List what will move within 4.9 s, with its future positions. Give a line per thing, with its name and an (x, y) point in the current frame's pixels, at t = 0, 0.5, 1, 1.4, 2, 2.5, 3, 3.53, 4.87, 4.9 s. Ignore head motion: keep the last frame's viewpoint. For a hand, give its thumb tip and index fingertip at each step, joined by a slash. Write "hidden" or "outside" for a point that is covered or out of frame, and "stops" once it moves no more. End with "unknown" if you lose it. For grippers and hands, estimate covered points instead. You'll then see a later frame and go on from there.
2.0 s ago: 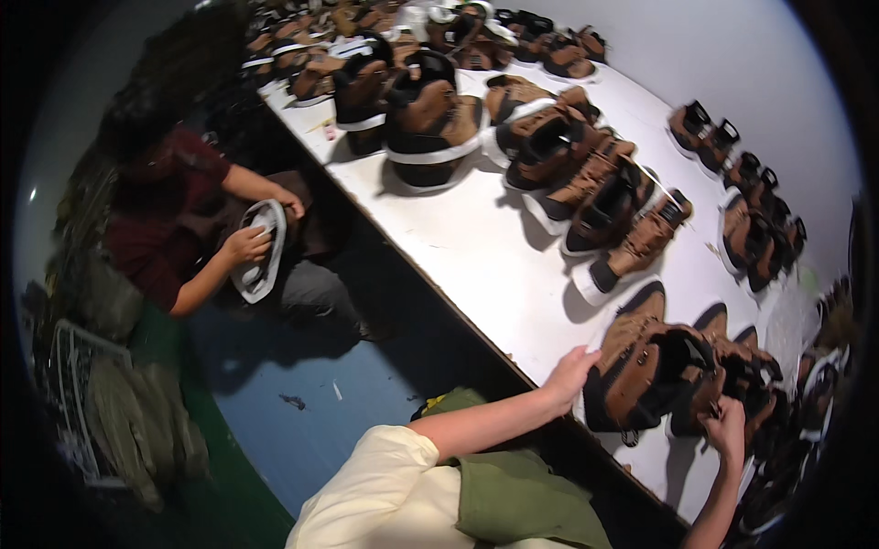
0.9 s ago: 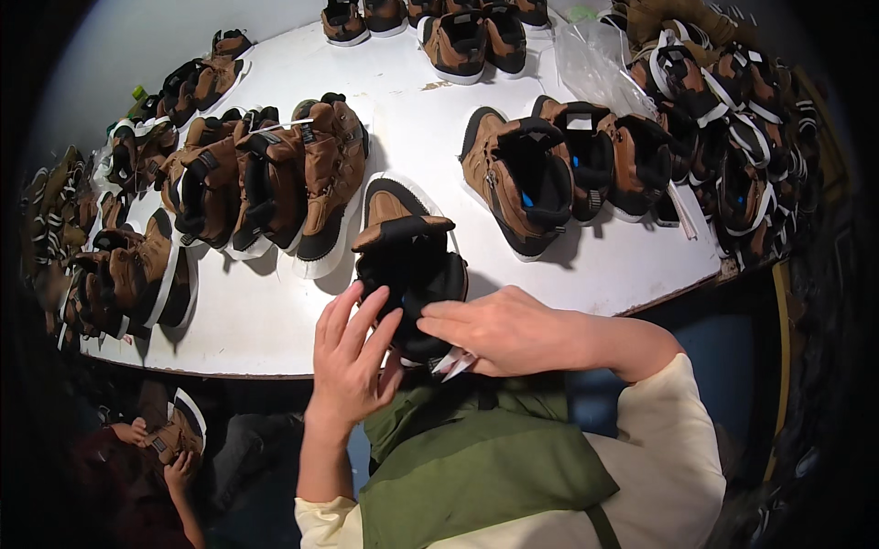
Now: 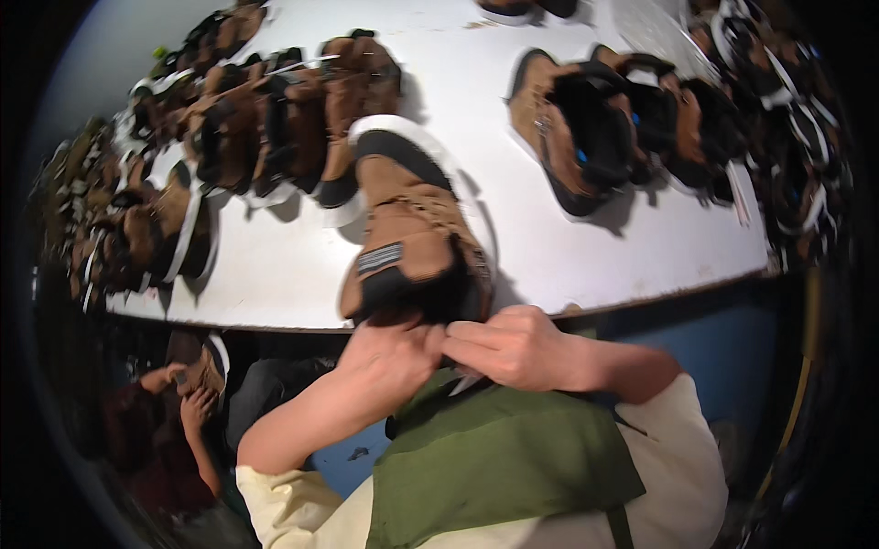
brown high-top shoe: (412, 233) (423, 229) (452, 219) (445, 229) (461, 168) (500, 119) (488, 96) stops
brown high-top shoe: (570, 133) (570, 133) (570, 133) (570, 133) (562, 131) (588, 111) (578, 101) stops
brown high-top shoe: (357, 110) (357, 110) (357, 110) (357, 110) (357, 110) (357, 110) (366, 94) (369, 171) (438, 328) (436, 328)
brown high-top shoe: (293, 130) (293, 130) (293, 130) (293, 130) (293, 130) (293, 130) (293, 130) (293, 130) (327, 130) (329, 122)
small metal thread snips: (464, 380) (489, 350) (470, 354) (594, 178) (585, 161) (579, 151) (595, 134) (543, 243) (504, 356) (506, 356)
left hand: (420, 356)/(429, 341) (456, 328)/(451, 327) (431, 320)/(428, 312) (412, 317)/(415, 313) (450, 227)/(457, 224) (492, 162)/(494, 160) (395, 89)/(348, 56) (360, 170)/(332, 148) (333, 163)/(300, 138) (328, 155)/(297, 127)
right hand: (471, 357)/(454, 343) (491, 336)/(471, 327) (477, 335)/(465, 318) (568, 168)/(584, 155) (574, 190)/(584, 176) (575, 152)/(595, 149) (582, 120)/(585, 116) (508, 245)/(510, 234) (518, 327)/(509, 323) (521, 329)/(513, 326)

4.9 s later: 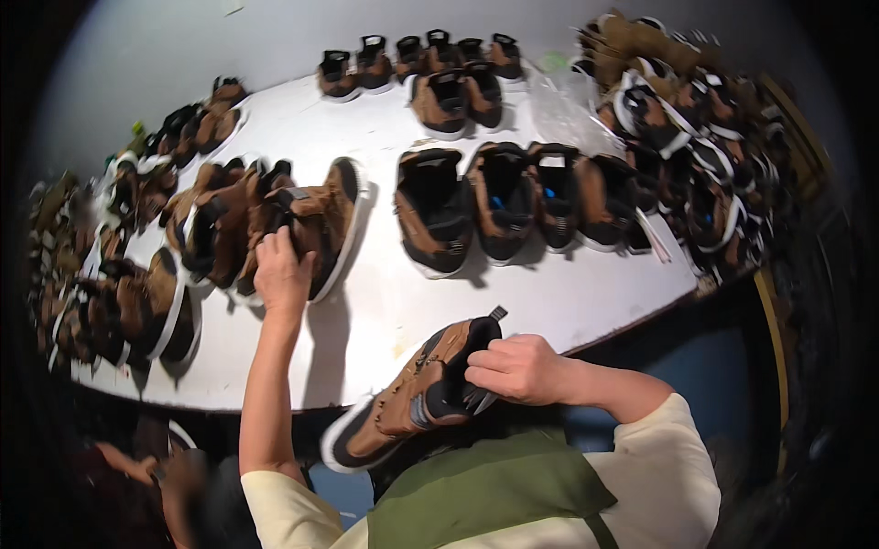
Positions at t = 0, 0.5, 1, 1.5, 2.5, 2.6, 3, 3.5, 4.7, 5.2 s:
brown high-top shoe: (555, 195) (555, 195) (555, 195) (555, 195) (555, 195) (555, 195) (554, 193) (619, 125) (634, 176) (616, 171)
brown high-top shoe: (606, 202) (606, 202) (606, 202) (606, 202) (606, 202) (606, 202) (606, 202) (606, 202) (585, 227) (583, 230)
brown high-top shoe: (416, 391) (389, 328) (404, 344) (398, 326) (367, 323) stops
brown high-top shoe: (316, 226) (333, 200) stops
small metal thread snips: (479, 399) (449, 371) (486, 336) (563, 302) (604, 265) (601, 266) (613, 266) (642, 246) hidden hidden
left hand: (310, 256)/(286, 228) (283, 358)/(288, 355) (371, 372)/(347, 335) (369, 309)/(362, 279) (504, 260)/(517, 228) (526, 238)/(534, 203) (542, 217)/(537, 196) (614, 117)/(604, 113) (634, 177)/(615, 178) (588, 164)/(580, 143)
right hand: (487, 377)/(481, 374) (452, 362)/(465, 353) (471, 336)/(472, 327) (556, 299)/(560, 297) (604, 258)/(608, 253) (602, 257)/(607, 253) (614, 254)/(618, 250) (625, 233)/(644, 216) (596, 236)/(616, 218) (624, 240)/(636, 230)

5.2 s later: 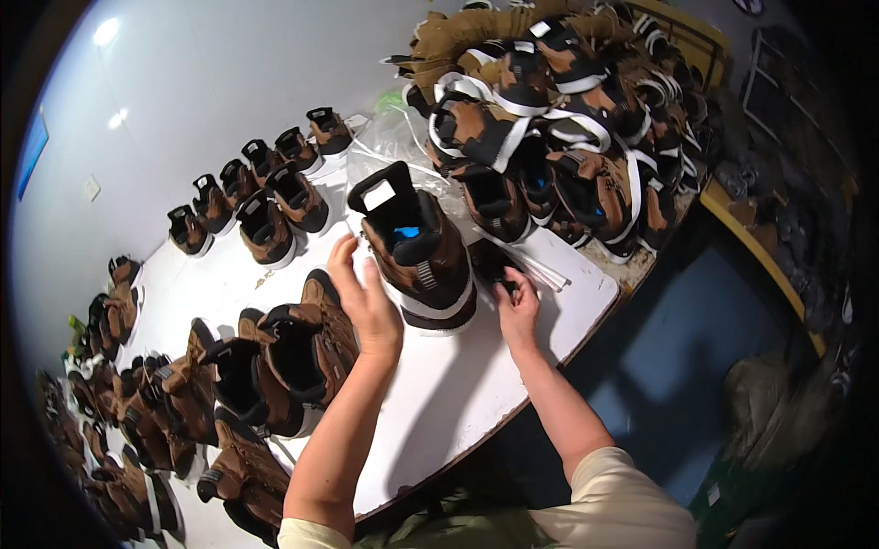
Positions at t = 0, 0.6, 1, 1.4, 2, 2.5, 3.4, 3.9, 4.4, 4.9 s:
brown high-top shoe: (254, 384) (254, 384) (254, 384) (255, 368) (224, 301) (247, 324) (297, 325) (347, 293) (356, 297) (312, 321)
brown high-top shoe: (313, 343) (313, 343) (313, 343) (313, 348) (326, 343) (329, 357) (334, 396) (354, 371) (362, 376) (362, 376)
small metal thread snips: hidden hidden (395, 386) (341, 426) (355, 426) (357, 427) (417, 403) (398, 422) (373, 445) (342, 471)
left hand: (369, 261)/(354, 238) (431, 325)/(421, 296) (251, 386)/(230, 367) (279, 403)/(262, 400) (200, 321)/(191, 334) (240, 333)/(214, 342) (324, 337)/(301, 344) (421, 283)/(398, 268) outside (282, 513)/(255, 484)
right hand: (495, 286)/(505, 267) (482, 286)/(502, 263) (370, 378)/(362, 354) (332, 412)/(317, 385) (355, 415)/(340, 397) (347, 419)/(336, 400) (413, 397)/(408, 386) (432, 284)/(422, 258) (382, 316)/(378, 297) (317, 465)/(301, 438)

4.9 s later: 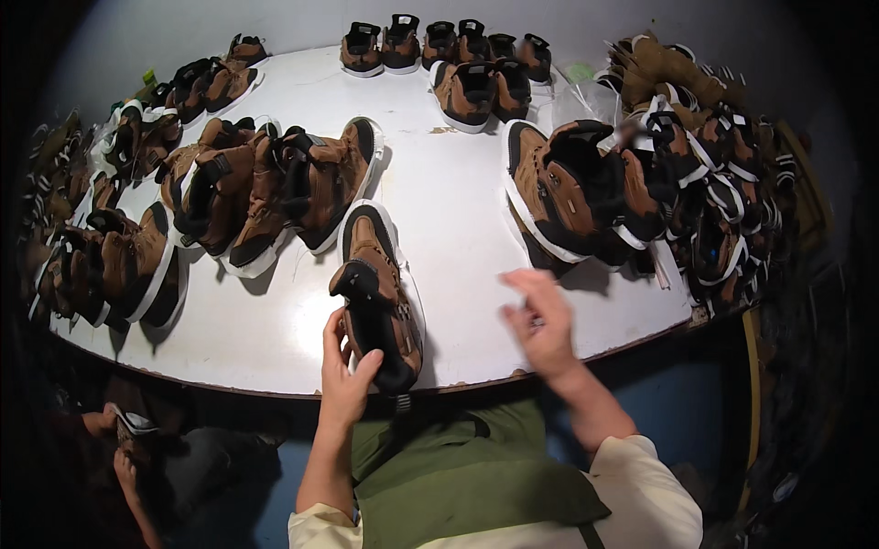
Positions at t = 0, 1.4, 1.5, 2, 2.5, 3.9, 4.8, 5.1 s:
brown high-top shoe: (378, 302) (395, 310) (411, 315) (444, 324) (450, 329) (446, 323) (432, 321) (427, 322)
small metal thread snips: (532, 321) (472, 280) (461, 286) (505, 281) (502, 272) (520, 316) (483, 305) hidden
left hand: (379, 354)/(346, 310) (338, 335)/(311, 318) (356, 345)/(327, 336) (401, 377)/(363, 372) (403, 375)/(372, 371) (398, 376)/(370, 371) (416, 336)/(407, 326) (410, 333)/(405, 330)
right hand: (497, 308)/(507, 273) (451, 274)/(443, 288) (443, 280)/(432, 295) (470, 283)/(469, 279) (474, 273)/(480, 289) (485, 323)/(474, 309) (457, 316)/(452, 311) (455, 326)/(459, 320)

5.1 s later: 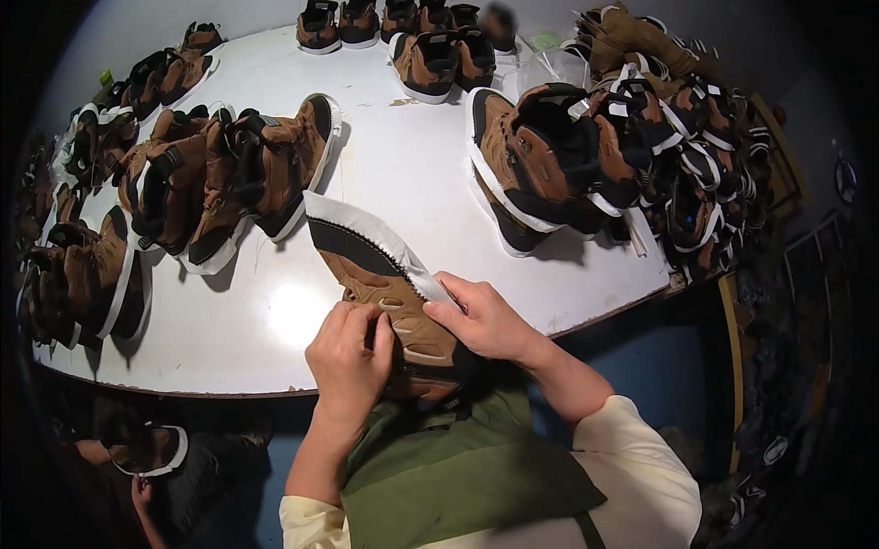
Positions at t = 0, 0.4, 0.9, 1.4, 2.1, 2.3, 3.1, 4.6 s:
brown high-top shoe: (398, 305) (397, 304) (397, 307) (400, 309) (409, 299) (410, 293) (413, 295) (426, 284)
small metal thread snips: hidden hidden hidden hidden (472, 273) (477, 265) (490, 293) (513, 309)
left hand: (381, 318)/(375, 315) (366, 318)/(360, 314) (369, 321)/(363, 317) (371, 320)/(365, 315) (340, 355)/(336, 345) (327, 376)/(324, 368) (390, 356)/(395, 331) (407, 356)/(402, 322)
right hand: (428, 307)/(432, 301) (428, 306)/(430, 300) (425, 314)/(422, 304) (425, 315)/(423, 305) (442, 281)/(434, 282) (448, 270)/(436, 270) (456, 302)/(454, 300) (480, 310)/(473, 308)

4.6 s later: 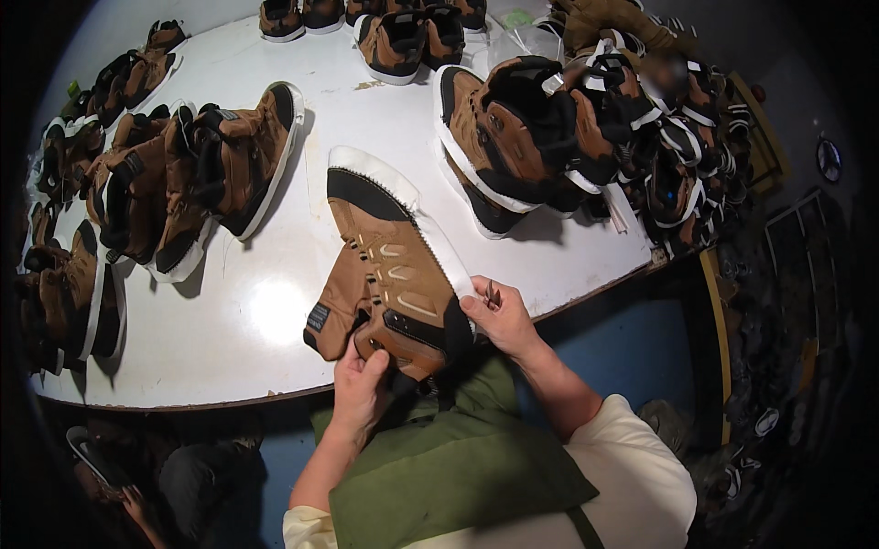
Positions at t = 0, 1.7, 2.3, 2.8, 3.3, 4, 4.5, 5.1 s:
brown high-top shoe: (398, 274) (390, 269) (390, 269) (392, 260) (401, 258) (392, 255) (415, 227) (406, 251)
small metal thread snips: (492, 295) (484, 250) (469, 252) (507, 271) (509, 274) (484, 268) (461, 260) (504, 224)
left hand: (384, 351)/(377, 315) (380, 354)/(341, 295) (378, 353)/(333, 297) (287, 330)/(337, 320) (335, 336)/(350, 349) (344, 335)/(354, 360) (435, 271)/(431, 254) (336, 284)/(327, 266)
right hand: (457, 298)/(449, 296) (445, 250)/(436, 255) (431, 250)/(432, 273) (469, 269)/(462, 268) (478, 271)/(470, 278) (459, 269)/(457, 254) (442, 257)/(422, 213) (477, 218)/(463, 189)

